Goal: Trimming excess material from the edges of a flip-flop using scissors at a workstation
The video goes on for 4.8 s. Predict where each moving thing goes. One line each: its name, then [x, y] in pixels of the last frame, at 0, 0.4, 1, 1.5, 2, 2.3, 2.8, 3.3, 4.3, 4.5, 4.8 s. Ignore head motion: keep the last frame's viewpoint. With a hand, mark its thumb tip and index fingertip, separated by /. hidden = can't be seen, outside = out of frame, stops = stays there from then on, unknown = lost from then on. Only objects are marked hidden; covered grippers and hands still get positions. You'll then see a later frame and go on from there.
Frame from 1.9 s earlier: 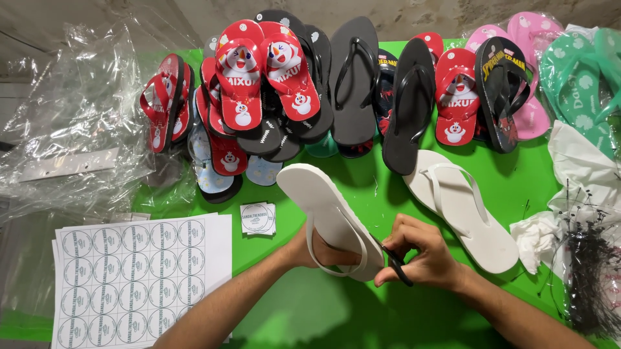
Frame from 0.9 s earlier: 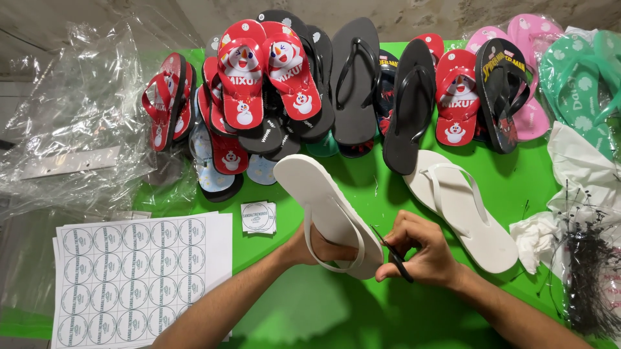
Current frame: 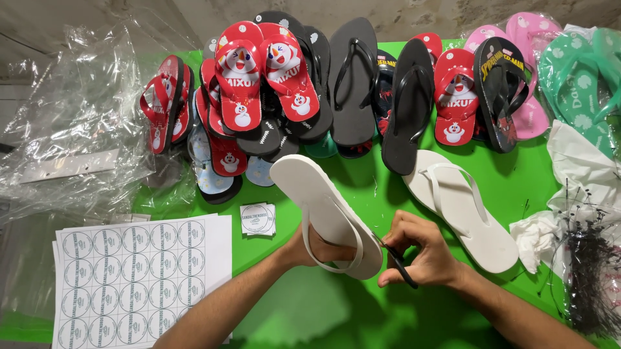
white flip-flop: [326, 214] [325, 213] [325, 215] [325, 214] [325, 215] [325, 215] [327, 220] [327, 228] stops
black-handled scissors: [392, 253] [395, 250] [393, 252] [392, 253] [392, 255] [392, 253] [391, 258] [393, 262] [392, 267] stops
left hand: [355, 251]/[341, 237] [354, 251]/[345, 237] [354, 250]/[344, 239] [355, 250]/[343, 240] [355, 251]/[347, 238] [356, 252]/[346, 238] [359, 256]/[344, 243] [359, 262]/[343, 247] [360, 262]/[356, 253] stops

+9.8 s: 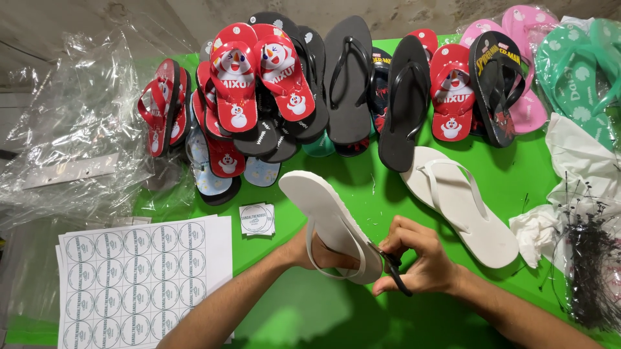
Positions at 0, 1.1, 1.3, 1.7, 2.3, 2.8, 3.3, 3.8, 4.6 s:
white flip-flop: [331, 226] [332, 228] [333, 227] [334, 226] [343, 221] [343, 252] [329, 238] [327, 207] [303, 197]
black-handled scissors: [388, 261] [387, 258] [390, 255] [388, 259] [398, 236] [415, 228] [426, 222] [414, 214] [393, 236]
left hand: [356, 265]/[348, 250] [358, 266]/[354, 250] [359, 267]/[353, 250] [358, 266]/[360, 245] [355, 258]/[359, 221] [353, 255]/[365, 245] [337, 221]/[349, 233] [357, 251]/[360, 222] [345, 229]/[341, 211]
right hand: [378, 295]/[388, 252] [377, 289]/[389, 253] [380, 287]/[391, 249] [379, 292]/[387, 251] [380, 247]/[392, 228] [397, 222]/[416, 219] [400, 227]/[425, 215] [392, 223]/[409, 210] [373, 246]/[386, 228]

